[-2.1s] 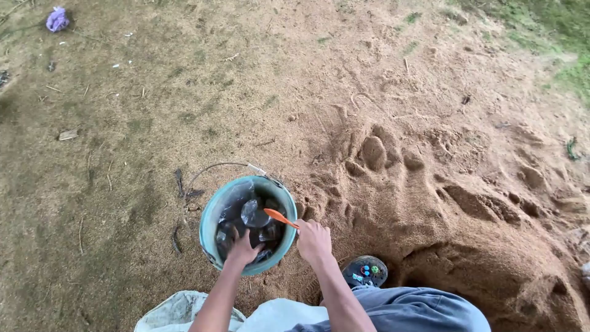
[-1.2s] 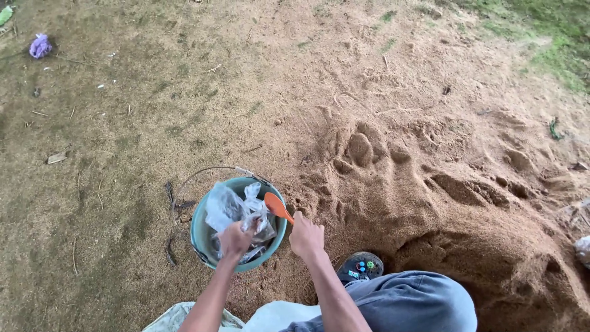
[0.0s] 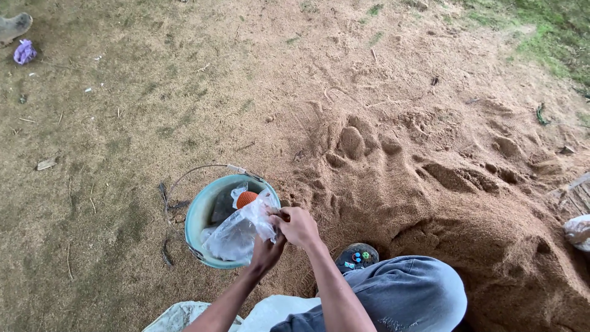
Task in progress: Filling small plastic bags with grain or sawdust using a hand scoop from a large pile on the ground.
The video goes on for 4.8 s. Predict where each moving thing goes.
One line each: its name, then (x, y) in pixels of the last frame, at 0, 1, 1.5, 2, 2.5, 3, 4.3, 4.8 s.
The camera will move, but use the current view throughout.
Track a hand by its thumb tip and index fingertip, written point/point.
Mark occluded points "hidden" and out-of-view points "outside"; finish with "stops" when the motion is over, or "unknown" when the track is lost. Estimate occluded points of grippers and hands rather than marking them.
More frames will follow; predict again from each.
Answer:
orange plastic scoop: (251, 202) (271, 188) (287, 184) (494, 168) outside outside outside outside
clear plastic bag: (242, 228) (264, 207) (272, 207) (443, 180) (531, 295) (512, 304) (509, 322) (533, 318)
left hand: (285, 227)/(289, 222) (281, 243)/(255, 220) (246, 201)/(243, 204) (393, 152)/(386, 160) (550, 262)/(546, 265) (552, 313)/(564, 319) (581, 318)/(588, 328) (579, 320)/(581, 325)
right hand: (270, 219)/(276, 218) (288, 208)/(290, 213) (308, 206)/(307, 212) (511, 219)/(497, 219) outside outside/(562, 310) outside/(576, 316) (578, 309)/(585, 317)

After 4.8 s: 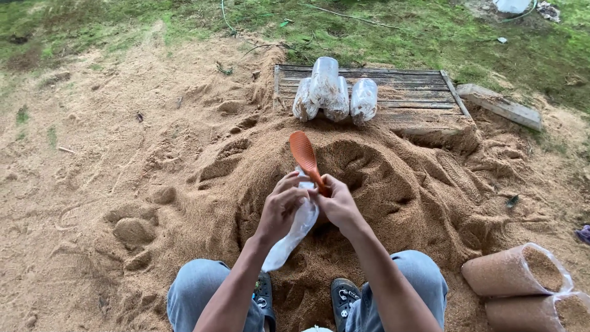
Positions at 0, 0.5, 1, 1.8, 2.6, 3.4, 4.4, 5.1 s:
orange plastic scoop: (306, 158) (310, 158) (314, 159) (312, 177) (323, 232) (325, 170) (325, 177) (309, 237)
clear plastic bag: (297, 224) (293, 199) (299, 202) (282, 218) (260, 213) (284, 201) (279, 201) (279, 198)
left hand: (306, 197)/(310, 198) (295, 189)/(287, 203) (269, 207)/(283, 199) (263, 211)/(267, 196) (253, 206)/(256, 200) (271, 193)/(280, 175) (262, 190)/(271, 174) (262, 190)/(268, 173)
right hand: (302, 190)/(307, 190) (318, 189)/(323, 192) (327, 189)/(330, 191) (308, 197)/(315, 205) (326, 235)/(327, 234) (346, 183)/(340, 182) (337, 190)/(337, 189) (307, 235)/(309, 235)

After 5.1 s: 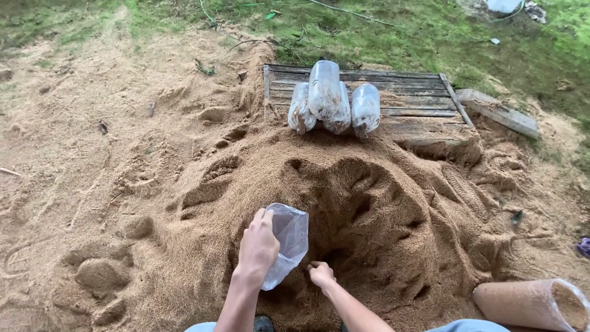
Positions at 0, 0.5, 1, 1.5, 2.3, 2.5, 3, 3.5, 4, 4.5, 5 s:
orange plastic scoop: (311, 267) (319, 209) (317, 230) (303, 214) (304, 269) (305, 267) (320, 213) (309, 223) (302, 212) (323, 188) (327, 263)
clear plastic bag: (285, 243) (282, 244) (296, 258) (295, 246) (286, 241) (287, 241) (282, 242) (289, 253) (288, 247) (287, 238) (286, 236)
left hand: (263, 234)/(269, 210) (259, 232)/(269, 215) (278, 240)/(292, 216) (274, 236)/(280, 219) (268, 241)/(268, 225) (263, 240)/(266, 216) (262, 235)/(266, 216) (270, 237)/(279, 216) (265, 235)/(274, 212) (265, 231)/(267, 207) (264, 232)/(260, 206)
right hand: (309, 265)/(310, 262) (338, 224)/(335, 227) (343, 237)/(337, 236) (332, 228)/(330, 223) (305, 272)/(307, 270) (301, 268)/(305, 267) (338, 222)/(336, 220) (334, 228)/(330, 226) (326, 224)/(327, 218) (343, 204)/(341, 199) (335, 272)/(337, 271)

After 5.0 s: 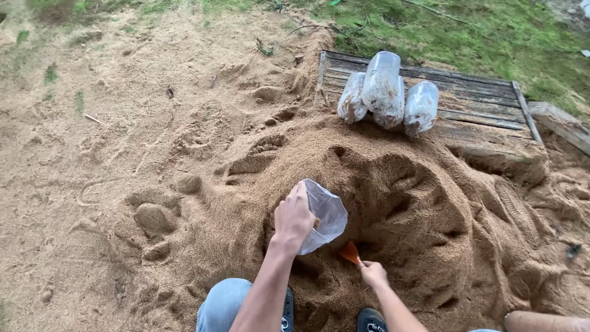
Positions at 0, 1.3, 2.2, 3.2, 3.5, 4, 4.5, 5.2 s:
orange plastic scoop: (351, 254) (353, 188) (330, 190) (333, 246) (344, 198) (335, 200) (325, 195) (365, 252)
clear plastic bag: (321, 215) (321, 219) (317, 217) (316, 216) (315, 218) (312, 223) (310, 226) (314, 216)
left hand: (301, 207)/(301, 182) (303, 209)/(304, 187) (299, 210)/(310, 189) (297, 211)/(299, 187) (293, 211)/(302, 197) (296, 208)/(307, 193) (295, 208)/(313, 190) (292, 206)/(297, 190)
right hand: (358, 264)/(360, 263) (380, 204)/(373, 202) (358, 203)/(355, 196) (331, 246)/(335, 245) (357, 215)/(356, 214) (361, 215)/(351, 215) (352, 210)/(350, 207) (377, 258)/(379, 260)

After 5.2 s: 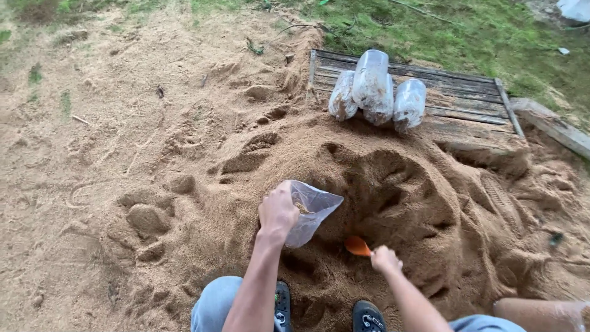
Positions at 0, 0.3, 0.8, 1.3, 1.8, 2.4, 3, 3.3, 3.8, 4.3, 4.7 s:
orange plastic scoop: (360, 247) (336, 243) (333, 220) (349, 176) (326, 195) (336, 171) (335, 246) (323, 240) (349, 177) (322, 194) (320, 190)
clear plastic bag: (310, 211) (311, 209) (310, 209) (308, 212) (306, 220) (306, 214) (304, 206) (308, 203) (309, 208) (306, 223) (308, 214)
left hand: (288, 202)/(293, 186) (291, 205)/(291, 181) (287, 204)/(293, 189) (290, 205)/(295, 194) (296, 211)/(302, 186) (288, 208)/(295, 186) (281, 211)/(283, 183) (283, 210)/(288, 183) (292, 207)/(293, 182) stops
right hand: (372, 253)/(373, 255) (342, 252)/(341, 246) (340, 226)/(339, 226) (365, 193)/(359, 195) (346, 206)/(340, 208) (353, 191)/(349, 185) (343, 254)/(343, 251) (324, 244)/(325, 243) (367, 189)/(365, 186) (345, 204)/(340, 206) (344, 199)/(344, 194)

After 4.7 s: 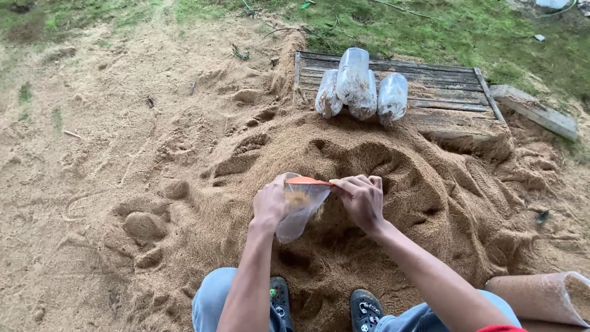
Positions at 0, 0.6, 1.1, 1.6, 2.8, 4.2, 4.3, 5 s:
orange plastic scoop: (310, 182) (353, 235) (326, 226) (334, 180) (323, 164) (326, 180) (328, 175) (311, 188)
left hand: (281, 200)/(287, 179) (275, 205)/(279, 184) (271, 206)/(284, 189) (275, 202)/(280, 182) (279, 205)/(278, 186) (281, 199)/(291, 191) (282, 200)/(291, 194) (283, 199)/(290, 189)
right hand: (333, 188)/(333, 184) (363, 240)/(365, 240) (334, 226)/(336, 226) (348, 185)/(348, 189) (344, 180)/(339, 171) (346, 197)/(342, 194) (348, 190)/(346, 187) (336, 198)/(331, 193)

